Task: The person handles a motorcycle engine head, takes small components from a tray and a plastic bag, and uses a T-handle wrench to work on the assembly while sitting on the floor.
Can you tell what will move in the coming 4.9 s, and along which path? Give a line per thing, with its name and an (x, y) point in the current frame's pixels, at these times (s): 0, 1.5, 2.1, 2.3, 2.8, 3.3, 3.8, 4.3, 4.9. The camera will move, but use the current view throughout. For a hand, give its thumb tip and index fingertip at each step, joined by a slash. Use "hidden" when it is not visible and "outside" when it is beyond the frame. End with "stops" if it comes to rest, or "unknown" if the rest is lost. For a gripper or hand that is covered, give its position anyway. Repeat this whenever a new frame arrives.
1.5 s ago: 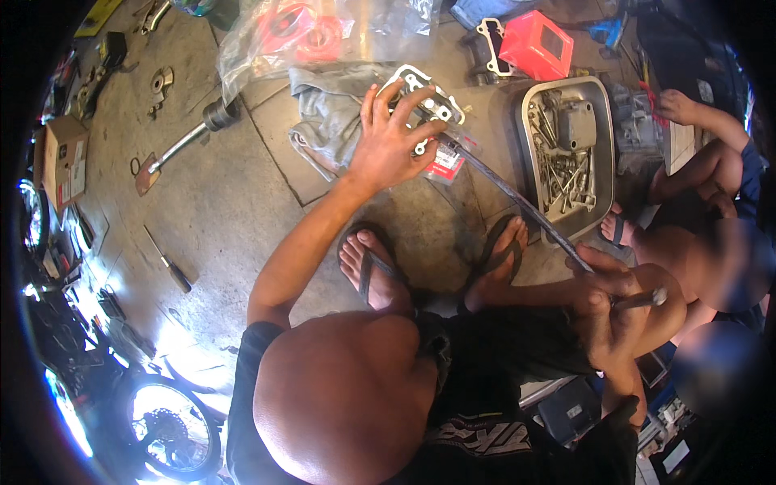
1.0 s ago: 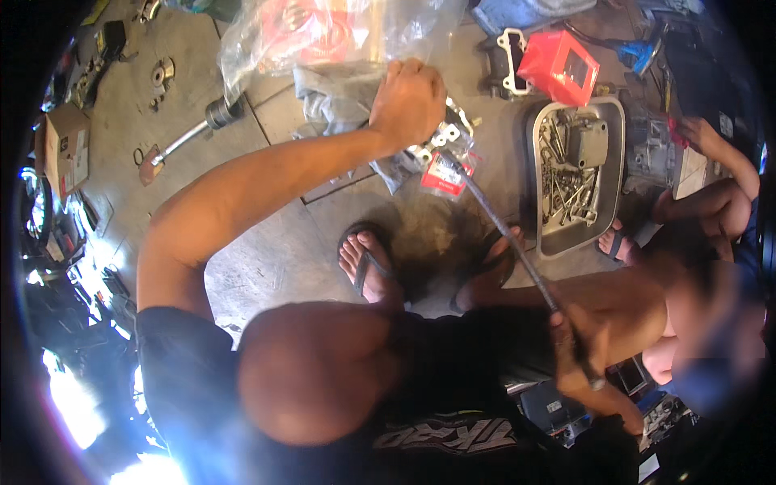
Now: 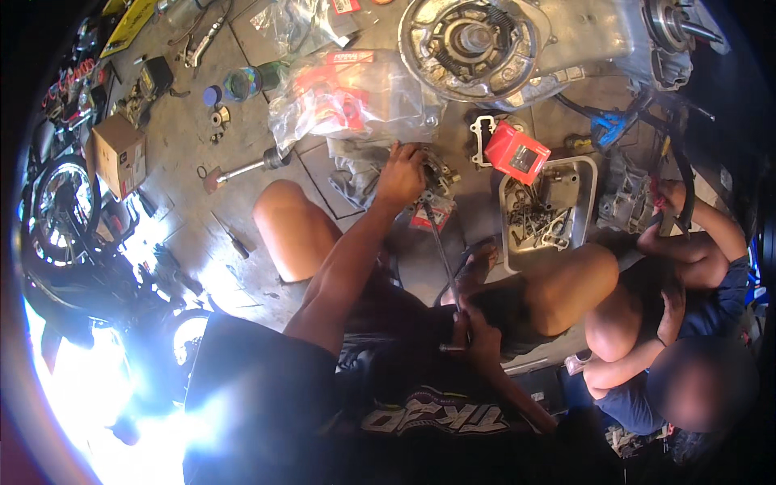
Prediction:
silver engine cylinder head: (433, 177) (431, 176) (432, 180) (437, 176) (432, 176) (426, 171) (425, 173) (416, 175) (416, 175)
long T-handle wrench: (444, 264) (434, 239) (437, 248) (444, 251) (453, 253) (483, 289) (473, 285) (477, 294) (480, 293)
small plastic parts bag with red label: (429, 216) (429, 216) (429, 216) (429, 216) (429, 216) (429, 216) (429, 216) (444, 196) (437, 212)
left hand: (420, 166)/(423, 155) (422, 172)/(427, 160) (422, 176)/(425, 164) (427, 171)/(430, 157) (422, 162)/(425, 149) (421, 153)/(425, 145) (420, 153)/(423, 142) (447, 194)/(436, 188) (456, 195)/(444, 193)
right hand: (459, 317)/(464, 295) (634, 226)/(639, 204) (588, 253)/(582, 238) (524, 288)/(517, 278) (484, 307)/(472, 308) (486, 321)/(478, 320) (472, 315)/(470, 310) (477, 313)/(473, 310) (480, 322)/(476, 317)

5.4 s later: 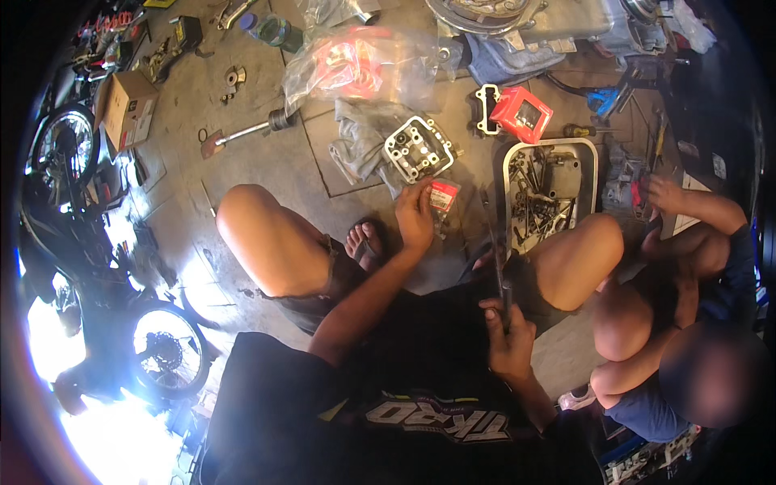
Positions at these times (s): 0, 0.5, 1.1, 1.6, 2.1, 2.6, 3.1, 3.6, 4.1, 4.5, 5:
silver engine cylinder head: (418, 149) (418, 149) (418, 149) (418, 149) (428, 144) (433, 153) (429, 158) (423, 165) (427, 166) (429, 152) (428, 150)
long T-handle wrench: (496, 249) (477, 241) (459, 233) (461, 226) (449, 229) (451, 254) (449, 209) (461, 138) (459, 174) (460, 229) (465, 243)
left hand: (431, 188)/(424, 179) (426, 185)/(414, 189) (426, 181)/(413, 188) (426, 176)/(412, 187) (418, 124)/(414, 119) (425, 128)/(420, 124) (419, 138)/(413, 130) (417, 145)/(411, 139) (419, 142)/(415, 135) (419, 133)/(414, 126) (421, 124)/(417, 123)
right hand: (489, 312)/(490, 299) (493, 316)/(492, 285) (480, 306)/(470, 286) (488, 288)/(488, 257) (472, 270)/(472, 278) (467, 279)/(453, 298) (522, 248)/(508, 250) (678, 136)/(660, 140) (650, 182)/(633, 187) (509, 279)/(496, 285) (496, 279)/(484, 280)

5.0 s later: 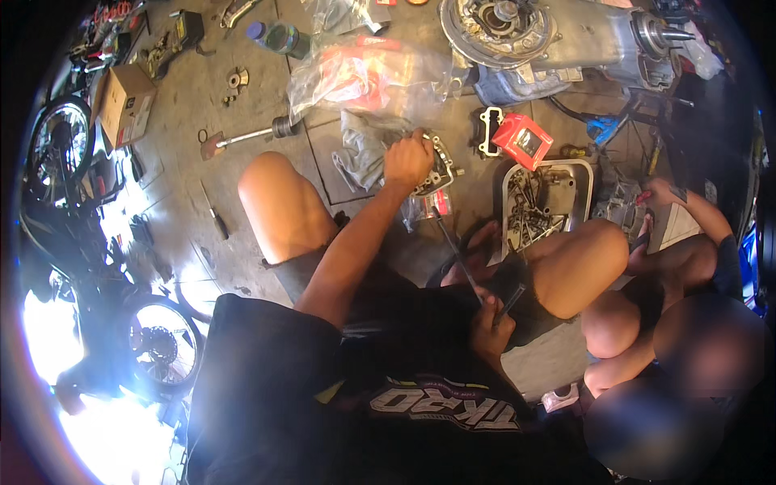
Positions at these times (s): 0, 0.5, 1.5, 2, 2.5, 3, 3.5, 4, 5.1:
silver engine cylinder head: (428, 164) (419, 165) (419, 165) (419, 165) (424, 164) (426, 162) (422, 158) (386, 153) (369, 153)
long T-handle wrench: (461, 259) (465, 252) (462, 251) (463, 251) (450, 285) (428, 283) (404, 220) stops
small plastic parts bag with red label: (430, 206) (430, 206) (430, 206) (437, 206) (422, 237) stops
left hand: (424, 140)/(419, 137) (398, 181)/(384, 179) (420, 204)/(410, 202) (424, 215)/(414, 211) (427, 191)/(414, 152) (425, 187)/(421, 138) (418, 187)/(425, 146) (387, 186)/(377, 144) (369, 180)/(358, 142)
right hand: (489, 294)/(477, 293) (490, 288)/(480, 283) (491, 302)/(480, 299) (491, 302)/(482, 299) (457, 335)/(443, 316) (487, 311)/(461, 297) (445, 193)/(440, 178) (420, 181)/(413, 158) (419, 173)/(417, 163)

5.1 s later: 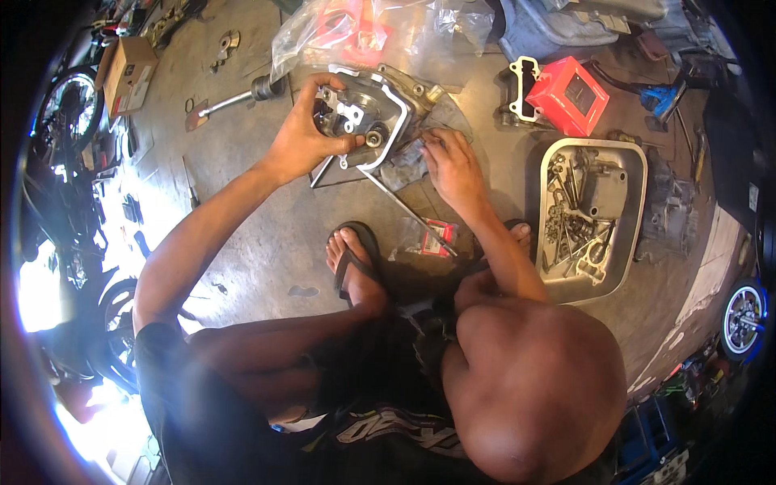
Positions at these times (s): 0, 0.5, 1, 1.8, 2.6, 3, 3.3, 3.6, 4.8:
silver engine cylinder head: (367, 118) (377, 116) (376, 117) (387, 121) (420, 129) (426, 130) (432, 130) (432, 131) (439, 137)
left hand: (357, 141)/(346, 88) (365, 140)/(353, 85) (366, 140)/(354, 87) (376, 145)/(364, 90) (411, 154)/(399, 97) (419, 153)/(407, 97) (423, 156)/(411, 100) (425, 157)/(412, 102) (430, 163)/(422, 108)
right hand: (431, 149)/(430, 135) (441, 148)/(441, 136) (440, 153)/(442, 136) (434, 154)/(436, 137) (453, 164)/(442, 139) (450, 159)/(441, 136) (454, 160)/(448, 137) (454, 159)/(447, 138) (459, 170)/(457, 144)

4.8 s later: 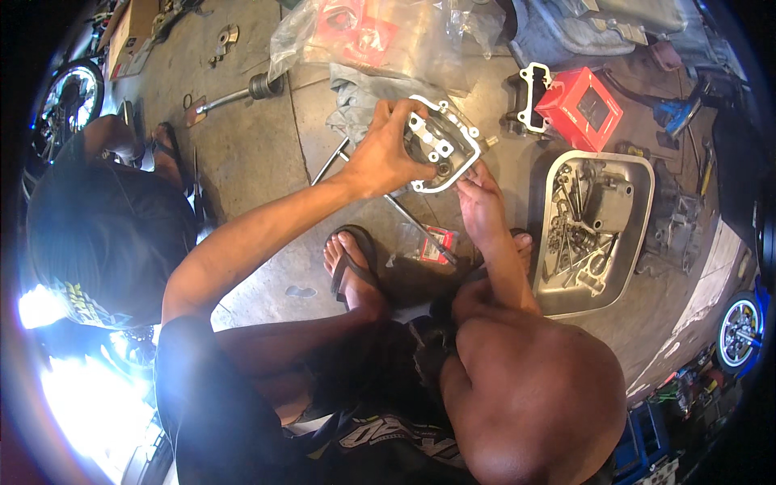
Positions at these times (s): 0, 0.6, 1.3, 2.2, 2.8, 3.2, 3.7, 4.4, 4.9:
silver engine cylinder head: (439, 143) (437, 141) (439, 143) (433, 148) (433, 148) (435, 149) (424, 140) (424, 137) (412, 132)
left hand: (428, 171)/(422, 113) (429, 169)/(423, 110) (434, 173)/(429, 112) (439, 133)/(433, 117) (408, 255)/(407, 239) (427, 132)/(411, 100) (410, 118)/(402, 97) (412, 94)/(420, 90) (381, 89)/(401, 87)
right hand: (459, 177)/(457, 149) (456, 173)/(455, 149) (454, 178)/(453, 158) (452, 220)/(455, 211) (467, 205)/(481, 185) (441, 192)/(489, 137) (431, 185)/(474, 134) (449, 189)/(454, 175) (434, 165)/(441, 156)

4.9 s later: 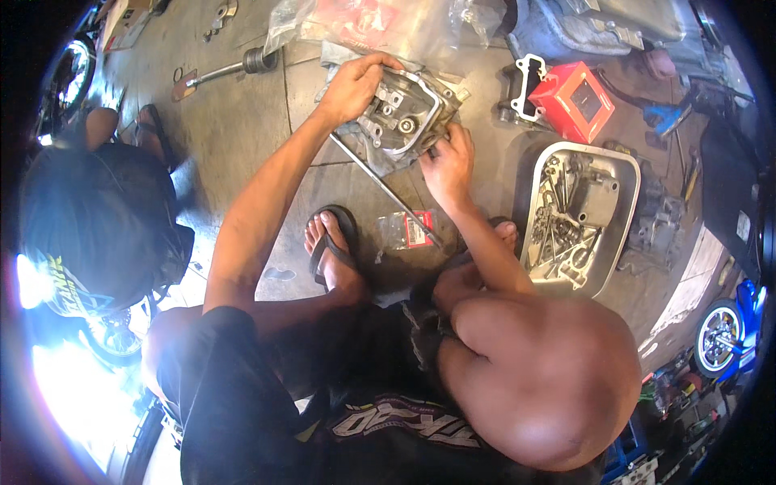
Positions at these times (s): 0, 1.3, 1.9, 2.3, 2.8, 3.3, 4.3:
right hand: (424, 148)/(432, 140) (428, 149)/(438, 133) (433, 145)/(440, 124) (433, 148)/(447, 126) (439, 149)/(452, 135) stops

